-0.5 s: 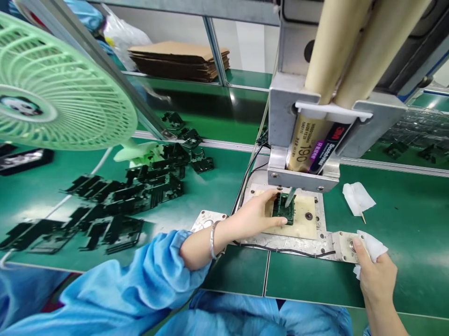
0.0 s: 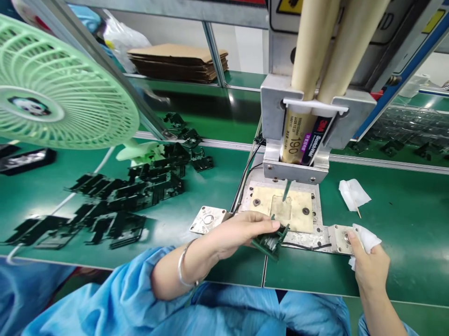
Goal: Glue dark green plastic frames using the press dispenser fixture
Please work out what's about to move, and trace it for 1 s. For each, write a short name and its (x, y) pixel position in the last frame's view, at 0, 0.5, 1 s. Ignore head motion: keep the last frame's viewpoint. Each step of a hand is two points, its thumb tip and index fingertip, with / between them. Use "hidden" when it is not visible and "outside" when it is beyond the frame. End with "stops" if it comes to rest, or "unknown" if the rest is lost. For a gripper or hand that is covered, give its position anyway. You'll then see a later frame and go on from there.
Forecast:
dark green plastic frame: (271, 239) (272, 285) (278, 311)
white wiping cloth: (366, 240) (358, 289) (308, 327)
left hand: (281, 225)/(276, 235) outside/(264, 272) outside/(274, 296)
right hand: (348, 232)/(355, 230) (335, 280)/(342, 282) (292, 326)/(292, 328)

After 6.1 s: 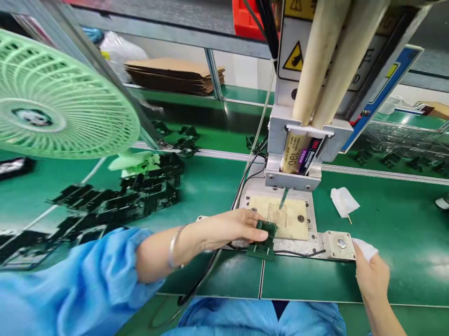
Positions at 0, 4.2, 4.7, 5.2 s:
dark green plastic frame: (263, 237) (275, 213) stops
white wiping cloth: (366, 249) hidden hidden (358, 244)
left hand: (270, 239)/(269, 226) (215, 237)/(218, 219) (219, 236)/(220, 219) (221, 225)/(219, 209)

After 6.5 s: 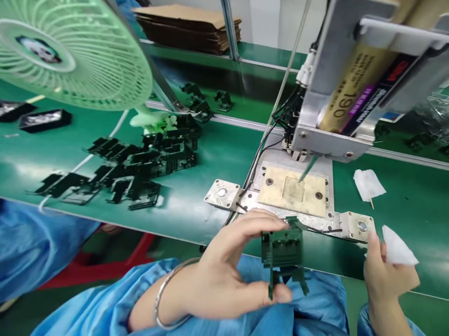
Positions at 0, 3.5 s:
white wiping cloth: (398, 248) (388, 254)
left hand: (288, 294)/(285, 227) (284, 211)/(285, 198)
right hand: (366, 233)/(370, 249) (374, 244)/(373, 240)

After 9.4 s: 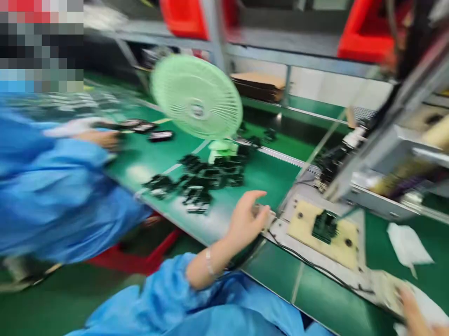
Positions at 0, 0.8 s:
dark green plastic frame: (325, 226) (322, 239)
left hand: (271, 208)/(269, 196) (342, 234)/(328, 238)
right hand: (390, 270)/(395, 280) (402, 289)/(407, 293)

